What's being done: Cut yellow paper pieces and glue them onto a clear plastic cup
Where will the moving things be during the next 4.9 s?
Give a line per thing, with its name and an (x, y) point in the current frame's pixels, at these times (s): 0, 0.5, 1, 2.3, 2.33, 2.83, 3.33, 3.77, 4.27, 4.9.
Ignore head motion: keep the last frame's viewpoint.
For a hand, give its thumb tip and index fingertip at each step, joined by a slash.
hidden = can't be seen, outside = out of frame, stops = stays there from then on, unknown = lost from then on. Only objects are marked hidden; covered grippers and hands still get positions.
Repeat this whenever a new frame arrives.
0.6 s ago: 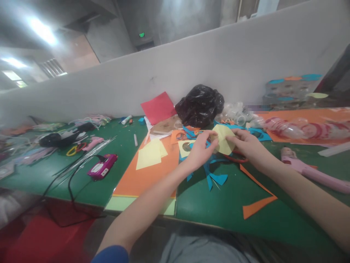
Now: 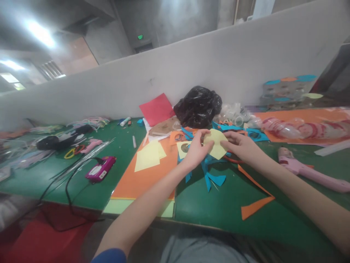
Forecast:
yellow paper cutout: (217, 144) (217, 143) (216, 141) (216, 165) stops
small clear plastic cup: hidden hidden hidden hidden hidden (235, 109) (211, 111) (212, 149) (215, 149) (218, 151)
left hand: (213, 142)/(211, 134) (213, 142)/(209, 132) (213, 139)/(207, 131) (239, 116)/(238, 114) (239, 116)/(239, 113) (238, 114)/(240, 112) (207, 109)/(209, 108) (207, 147)/(210, 145) (219, 160)/(218, 150) (223, 161)/(219, 148)
right hand: (217, 142)/(217, 139) (221, 140)/(219, 137) (218, 141)/(220, 142) (222, 143)/(229, 156) (222, 144)/(229, 156) (223, 149)/(226, 155) (223, 147)/(229, 154) (211, 156)/(211, 143) (215, 145)/(217, 148) (214, 145)/(216, 145)

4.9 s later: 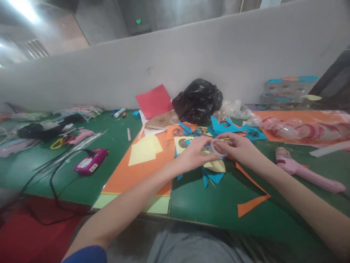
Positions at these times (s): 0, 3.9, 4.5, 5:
small clear plastic cup: (217, 148) (229, 169) stops
pink hot glue gun: (300, 169) (298, 190) (294, 179) (280, 168)
left hand: (222, 158)/(218, 145) (236, 181)/(223, 166) (235, 180)/(226, 167) (234, 180)/(227, 166)
right hand: (214, 142)/(215, 142) (286, 197)/(285, 209) (283, 187)/(283, 200) (270, 176)/(269, 189)

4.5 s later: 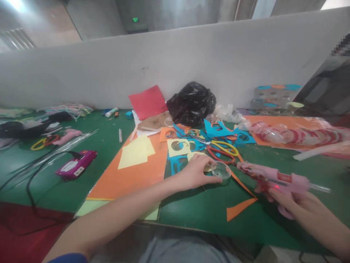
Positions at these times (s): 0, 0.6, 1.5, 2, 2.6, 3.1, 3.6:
pink hot glue gun: (279, 182) (267, 172) (266, 172) (266, 173) (266, 173) (277, 170) (289, 198)
right hand: (269, 190)/(269, 203) (257, 180)/(256, 192) (253, 179)/(258, 194) (255, 179)/(259, 195) (254, 181)/(258, 194) (262, 178)/(273, 196) (270, 206)/(277, 220)

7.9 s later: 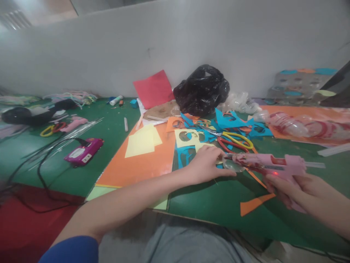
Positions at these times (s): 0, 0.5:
right hand: (264, 176)/(282, 201) (263, 175)/(274, 197)

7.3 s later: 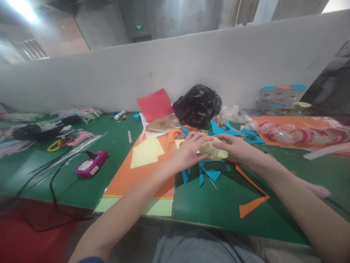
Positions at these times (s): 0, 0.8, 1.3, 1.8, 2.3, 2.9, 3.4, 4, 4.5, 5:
yellow paper cutout: (213, 150) (209, 141) (209, 141) (209, 141) (210, 142) (210, 139) (208, 141) (208, 140) (209, 141) (198, 136)
small clear plastic cup: (208, 148) (207, 140) (207, 140) (207, 140) (208, 140) (208, 138) (208, 140) (208, 140) (208, 139) (196, 136)
left hand: (210, 154)/(215, 141) (210, 143)/(201, 129) (210, 143)/(202, 132) (210, 143)/(203, 132) (211, 145)/(204, 132) (212, 145)/(203, 131) (210, 145)/(202, 132) (210, 145)/(202, 132) (212, 143)/(201, 132) (200, 137)/(191, 131)
right hand: (210, 142)/(209, 140) (211, 143)/(210, 133) (210, 143)/(211, 134) (209, 143)/(209, 136) (210, 144)/(210, 136) (211, 144)/(210, 135) (209, 145)/(210, 138) (209, 144)/(210, 138) (209, 142)/(210, 138) (219, 149)/(227, 149)

